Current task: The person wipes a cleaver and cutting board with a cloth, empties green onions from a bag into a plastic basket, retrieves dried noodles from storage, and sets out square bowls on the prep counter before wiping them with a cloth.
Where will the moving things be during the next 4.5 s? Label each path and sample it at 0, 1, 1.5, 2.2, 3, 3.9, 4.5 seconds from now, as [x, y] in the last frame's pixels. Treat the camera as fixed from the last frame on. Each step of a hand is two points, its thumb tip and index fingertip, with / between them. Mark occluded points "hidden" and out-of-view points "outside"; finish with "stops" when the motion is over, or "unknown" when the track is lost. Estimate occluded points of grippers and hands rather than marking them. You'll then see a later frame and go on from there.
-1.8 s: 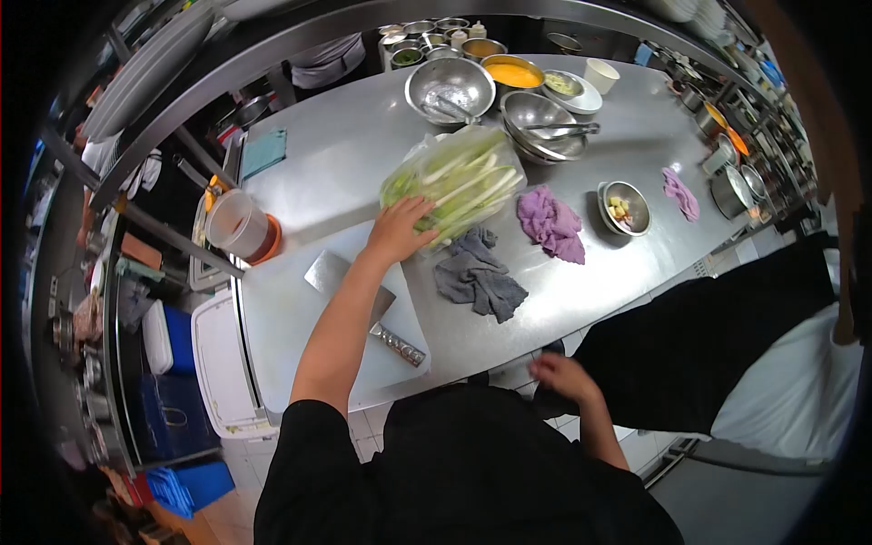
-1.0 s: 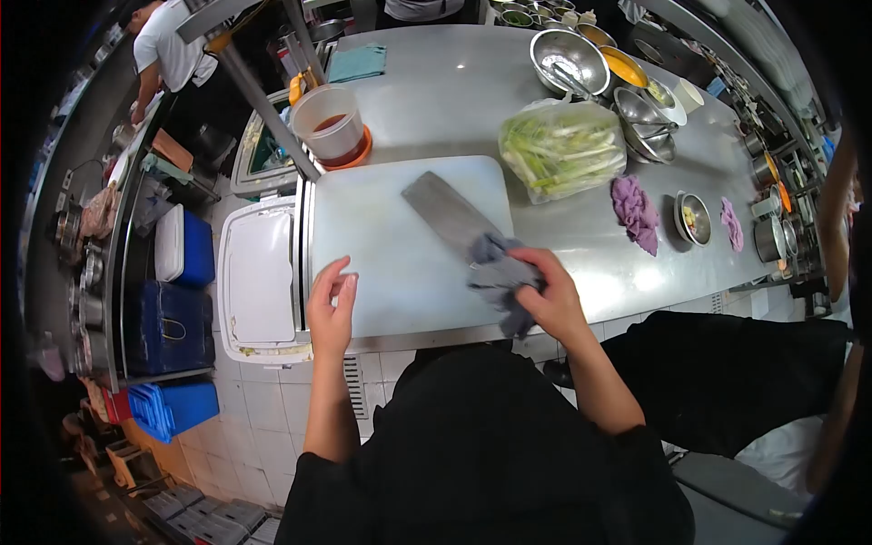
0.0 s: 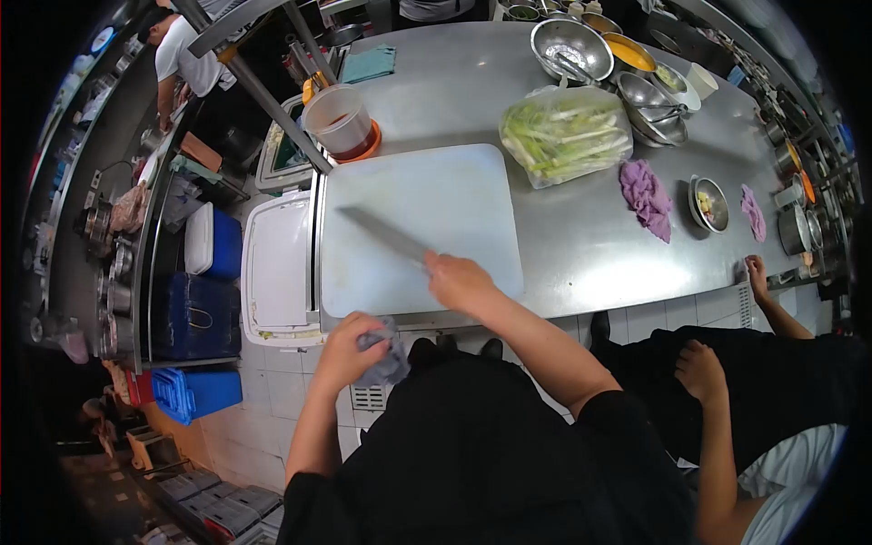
gray cloth: [384, 352] [272, 281] [279, 208] [259, 278] [262, 238] [484, 233] [619, 239]
steel cleaver: [391, 238] [334, 246] [294, 259] [306, 218] [384, 235] stops
left hand: [385, 343]/[381, 326] [255, 271]/[252, 261] [255, 198]/[265, 193] [229, 270]/[235, 255] [229, 224]/[230, 212] [614, 344]/[624, 345] [424, 178]/[419, 167]
right hand: [438, 273]/[435, 262] [322, 282]/[333, 286] [279, 303]/[288, 299] [289, 258]/[295, 256] [374, 292]/[372, 270] [617, 384]/[620, 376] [651, 305]/[651, 297]

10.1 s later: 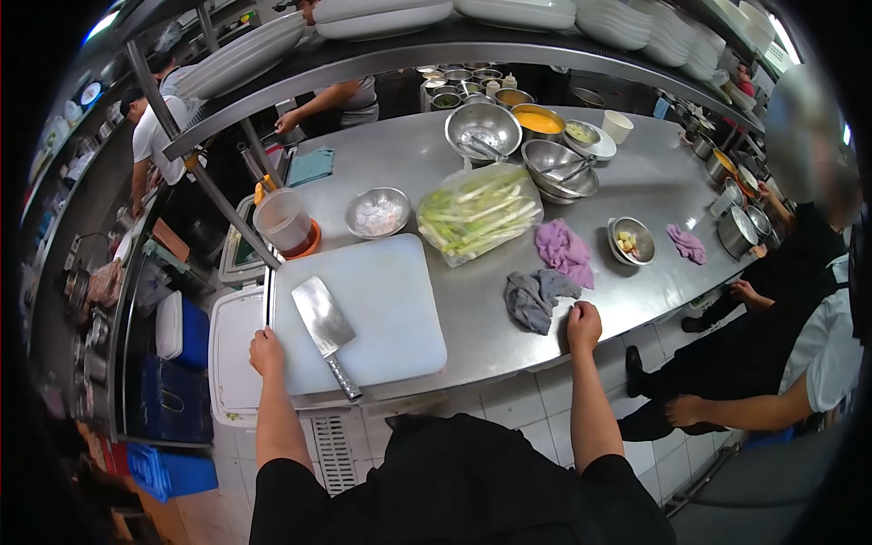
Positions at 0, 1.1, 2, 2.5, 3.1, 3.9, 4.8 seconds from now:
small steel bowl of white powder: [377, 214] [377, 214] [370, 206] [342, 246] [222, 481] [121, 398] [74, 326]
left hand: [266, 325]/[265, 333] [267, 324]/[265, 332] [366, 218]/[371, 229] [327, 271]/[333, 270] [245, 499]/[246, 498] [142, 418]/[144, 422] [81, 333]/[83, 333]
right hand: [578, 304]/[579, 302] [578, 303]/[579, 301] [557, 429]/[552, 432] [528, 434]/[527, 433] [338, 446]/[340, 442] [284, 351]/[290, 350] [170, 342]/[173, 346]

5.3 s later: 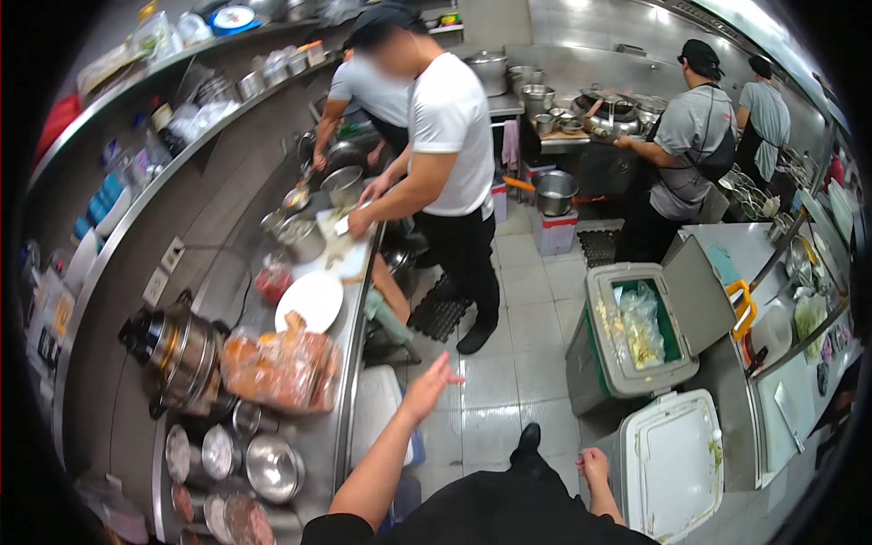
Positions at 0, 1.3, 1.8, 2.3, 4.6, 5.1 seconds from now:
left hand: [443, 364]/[456, 368] [473, 278]/[472, 291] [506, 200]/[503, 211] [501, 99]/[499, 103] unknown
right hand: [585, 450]/[581, 452] [583, 220]/[581, 222] [546, 136]/[544, 139] [520, 107]/[519, 109] unknown

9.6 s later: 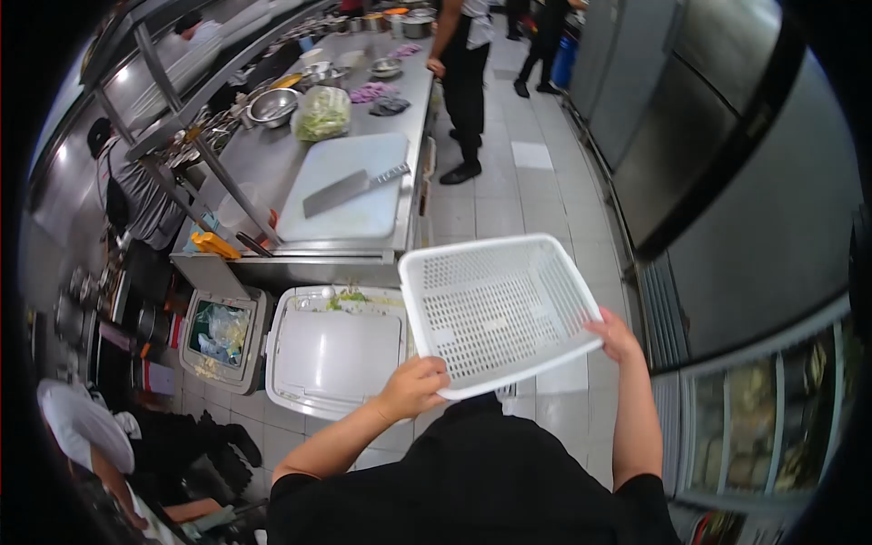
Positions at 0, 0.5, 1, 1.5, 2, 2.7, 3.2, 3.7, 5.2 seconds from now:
plastic bag of green onions: [322, 113] [322, 113] [322, 113] [322, 113] [322, 113] [322, 113] [326, 112] [309, 79] [389, 72]
gray cloth: [388, 105] [388, 105] [388, 105] [388, 105] [373, 88] [366, 83] stops
white plastic basket: [499, 312] [584, 232] [465, 114] [352, 114] [377, 102] [391, 93] [391, 93] [392, 94] [382, 65]
large purple cloth: [369, 93] [369, 93] [369, 93] [369, 93] [362, 76] stops
left hand: [445, 391]/[445, 380] [497, 236]/[493, 229] [442, 112]/[436, 119] [351, 135]/[332, 140] [378, 112]/[365, 120] [352, 75]/[338, 81] [311, 94]/[302, 105] [300, 60]/[299, 65] [363, 54]/[368, 64]
right hand: [587, 319]/[582, 306] [627, 267]/[623, 262] [529, 112]/[522, 107] [399, 83]/[391, 92] [362, 74]/[359, 80] [410, 58]/[406, 64] [440, 60]/[438, 65] [425, 65]/[421, 69] [369, 28]/[369, 32]

